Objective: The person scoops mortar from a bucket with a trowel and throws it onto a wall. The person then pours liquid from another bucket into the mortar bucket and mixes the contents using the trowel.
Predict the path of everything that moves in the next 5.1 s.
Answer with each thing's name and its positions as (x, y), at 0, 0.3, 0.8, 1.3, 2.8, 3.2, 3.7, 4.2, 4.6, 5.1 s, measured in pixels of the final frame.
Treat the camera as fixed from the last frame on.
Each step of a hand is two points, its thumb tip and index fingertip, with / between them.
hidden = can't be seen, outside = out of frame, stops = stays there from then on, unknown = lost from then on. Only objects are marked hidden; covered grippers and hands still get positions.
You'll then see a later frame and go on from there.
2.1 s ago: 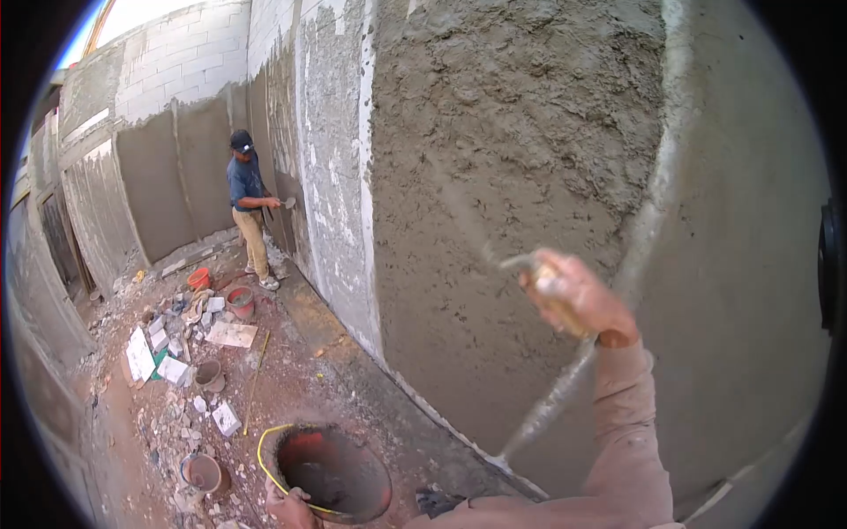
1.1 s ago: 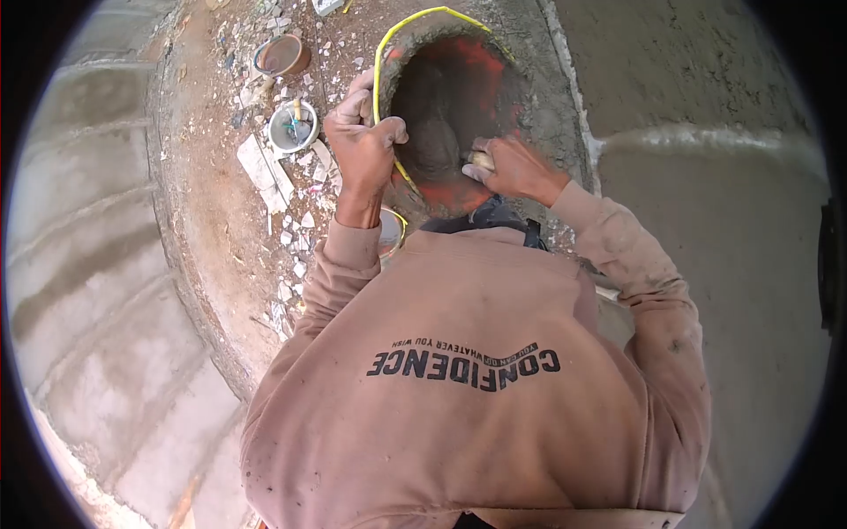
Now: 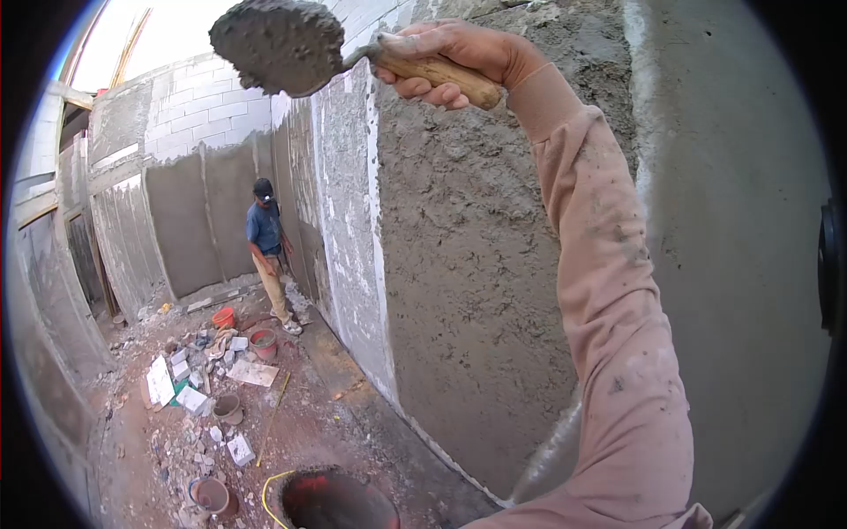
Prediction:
steel trowel with wooden handle: (331, 56) (563, 25) outside outside (265, 293) (329, 106) (401, 251) (353, 473) outside outside
mortar-caked bucket with yellow handle: (336, 505) (348, 503) outside outside (291, 410) (299, 360) (305, 387) (368, 455) outside outside
left hand: outside/(297, 523) (319, 528)/(300, 513) outside outside (270, 422)/(254, 400) (278, 378)/(264, 359) (285, 397)/(273, 374) (345, 468)/(341, 441) outside outside
right hand: (392, 48)/(397, 83) (573, 34)/(567, 51) outside outside (288, 295)/(296, 286) (345, 105)/(345, 116) (407, 267)/(404, 268) (376, 486)/(368, 476) outside outside

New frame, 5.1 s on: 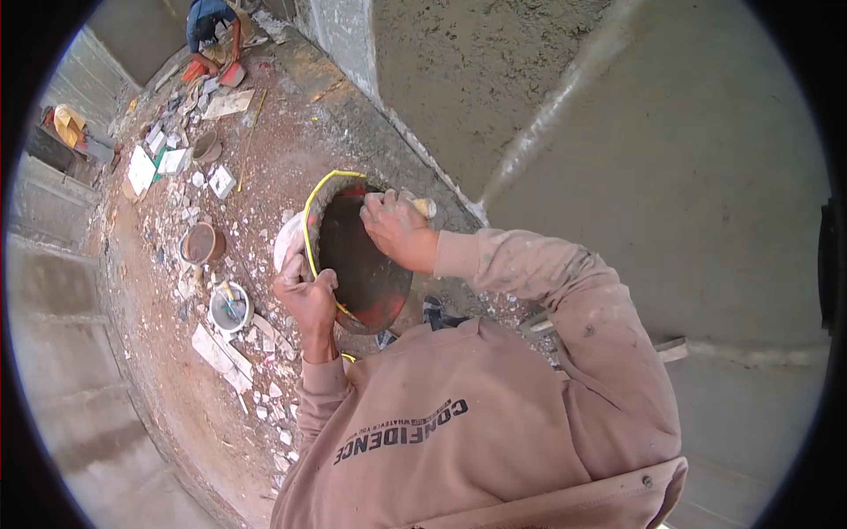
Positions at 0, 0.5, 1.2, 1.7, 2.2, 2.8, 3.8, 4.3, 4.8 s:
steel trowel with wooden handle: (381, 212) (356, 298) (247, 135) (393, 3) outside (374, 240) (340, 178) hidden hidden
mortar-caked bucket with yellow handle: (355, 254) (355, 272) (316, 252) (318, 211) (322, 167) (355, 273) (313, 244) (311, 190) (294, 217)
left hand: (327, 276)/(316, 233) (318, 293)/(313, 268) (275, 275)/(258, 255) unknown
right hand: (376, 231)/(376, 215) (372, 310)/(379, 294) (321, 139)/(342, 88) unknown

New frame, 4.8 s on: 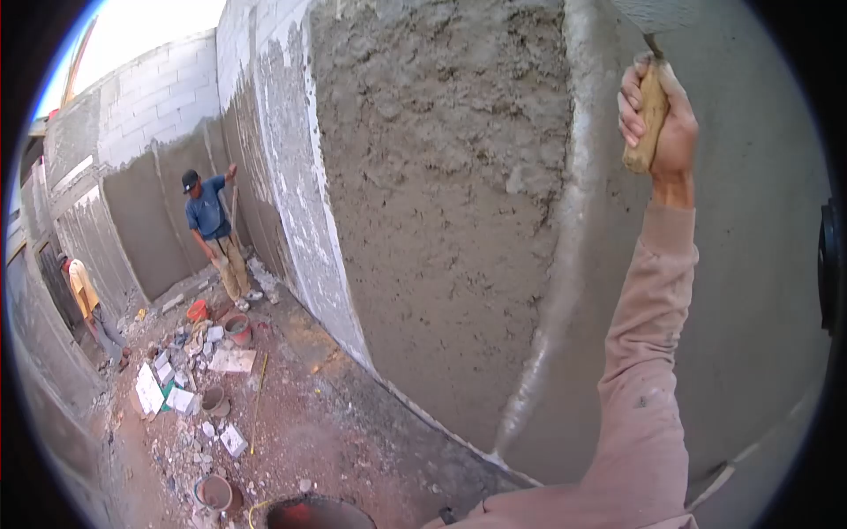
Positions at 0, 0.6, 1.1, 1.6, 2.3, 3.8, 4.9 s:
steel trowel with wooden handle: (651, 40) (569, 452) (523, 510) outside (498, 515) (490, 484) (480, 492)
mortar-caked bucket with yellow handle: (315, 516) outside outside outside outside (452, 525) (436, 527)
left hand: outside/(282, 527) outside unknown
right hand: (666, 69)/(640, 74) outside (530, 521)/(531, 521) outside (513, 518)/(516, 519) (490, 485)/(494, 488) (478, 495)/(481, 497)

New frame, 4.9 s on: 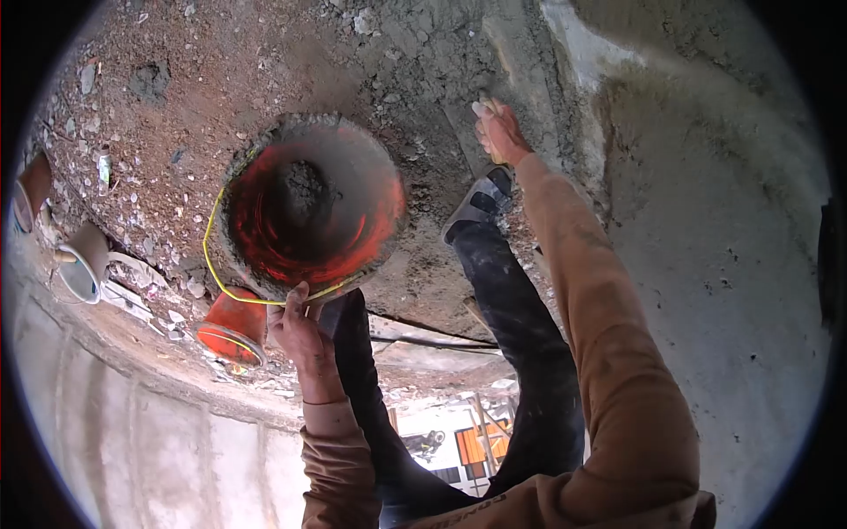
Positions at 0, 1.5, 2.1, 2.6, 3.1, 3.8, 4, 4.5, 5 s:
steel trowel with wooden handle: (482, 98) (385, 136) (456, 21) (426, 101) outside (545, 97) (508, 37) (396, 36) outside
mortar-caked bucket with yellow handle: (312, 205) (305, 191) (304, 206) (312, 190) (301, 206) (260, 89) (258, 80) (264, 76) (270, 105)
left hand: (299, 288)/(288, 273) (284, 278)/(275, 266) (286, 288)/(276, 272) (286, 280)/(279, 269) (276, 285)/(269, 276) (223, 164)/(216, 157) (218, 154)/(214, 145) (222, 150)/(216, 144) (241, 186)/(231, 174)
right hand: (474, 103)/(476, 110) (410, 165)/(425, 139) (445, 12)/(452, 20) (430, 151)/(442, 127) (385, 8)/(393, 13) (533, 109)/(533, 115) (492, 27)/(496, 35) (419, 3)/outside outside

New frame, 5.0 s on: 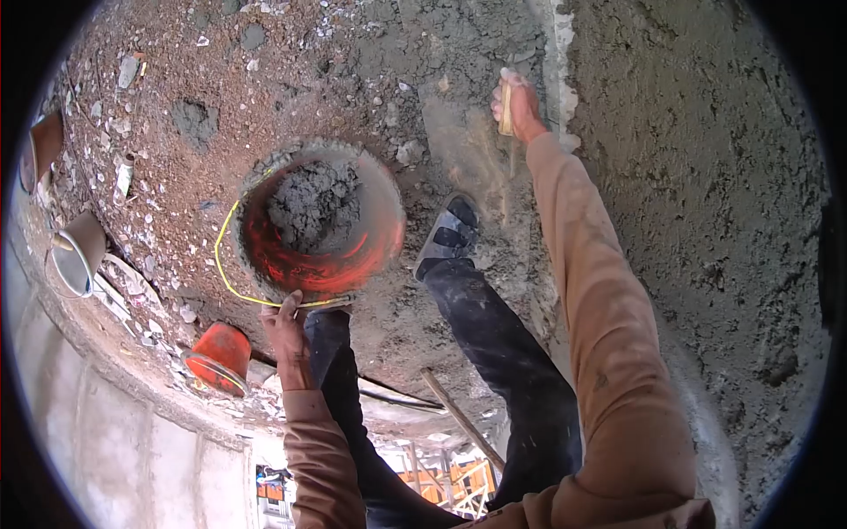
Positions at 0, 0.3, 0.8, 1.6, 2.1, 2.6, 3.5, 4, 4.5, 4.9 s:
steel trowel with wooden handle: (504, 74) (448, 112) (463, 74) (401, 257) (319, 219) (319, 219) (319, 219) hidden hidden hidden
mortar-caked bucket with yellow handle: (320, 221) (327, 208) (314, 223) (275, 241) stops
orange water bucket with yellow handle: (220, 357) (220, 357) (220, 357) (220, 357) (220, 357) (220, 357) (276, 418) (308, 404) (312, 407) (318, 411)
left hand: (296, 295)/(286, 279) (298, 281)/(289, 268) (282, 287)/(272, 271) (245, 443)/(239, 422) (297, 478)/(293, 473) (253, 397)/(239, 384) outside outside outside outside
right hand: (502, 73)/(500, 84) (476, 152)/(488, 148) (455, 73)/(459, 84) (332, 444)/(348, 435) (308, 467)/(299, 446) (387, 447)/(388, 440) (319, 519)/(331, 499) outside outside outside

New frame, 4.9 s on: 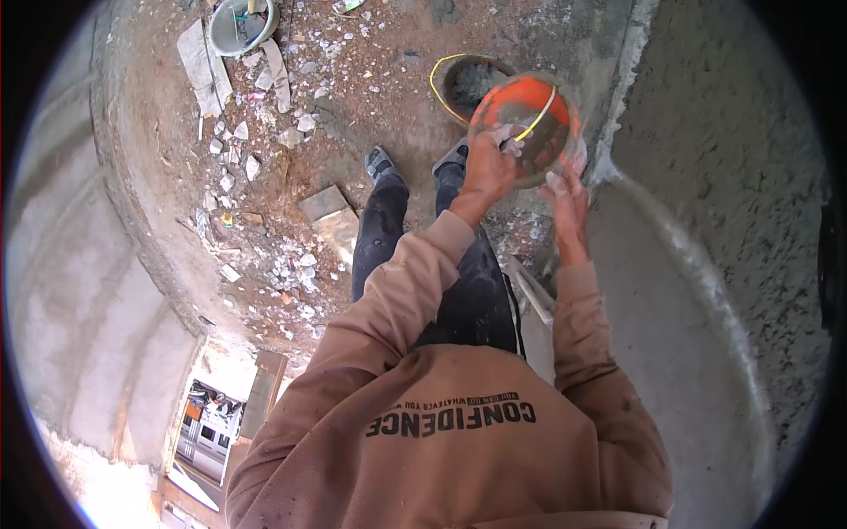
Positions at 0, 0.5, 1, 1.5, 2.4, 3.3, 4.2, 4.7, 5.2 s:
steel trowel with wooden handle: hidden hidden hidden (498, 90) (506, 96) (491, 131) (507, 109) (474, 135) (483, 163)
mortar-caked bucket with yellow handle: (474, 83) (474, 83) (474, 83) (474, 83) (478, 95) (492, 105) (482, 98) stops
orange water bucket with yellow handle: (525, 130) (525, 132) (510, 127) (373, 63) (342, 56) (342, 56) (334, 61) (354, 41) (438, 58)
left hand: (506, 148)/(523, 136) (506, 148)/(524, 134) (487, 127)/(498, 118) (361, 88)/(363, 80) (449, 98)/(437, 91) (466, 100)/(463, 86) (312, 84)/(314, 90) (339, 74)/(332, 71) (422, 87)/(402, 69)
right hand: (550, 173)/(554, 165) (556, 181)/(556, 172) (537, 173)/(537, 172) (503, 108)/(518, 105) (502, 100)/(505, 95) (494, 125)/(497, 135) (486, 116)/(493, 120) (454, 140)/(456, 145) (472, 169)/(475, 173)

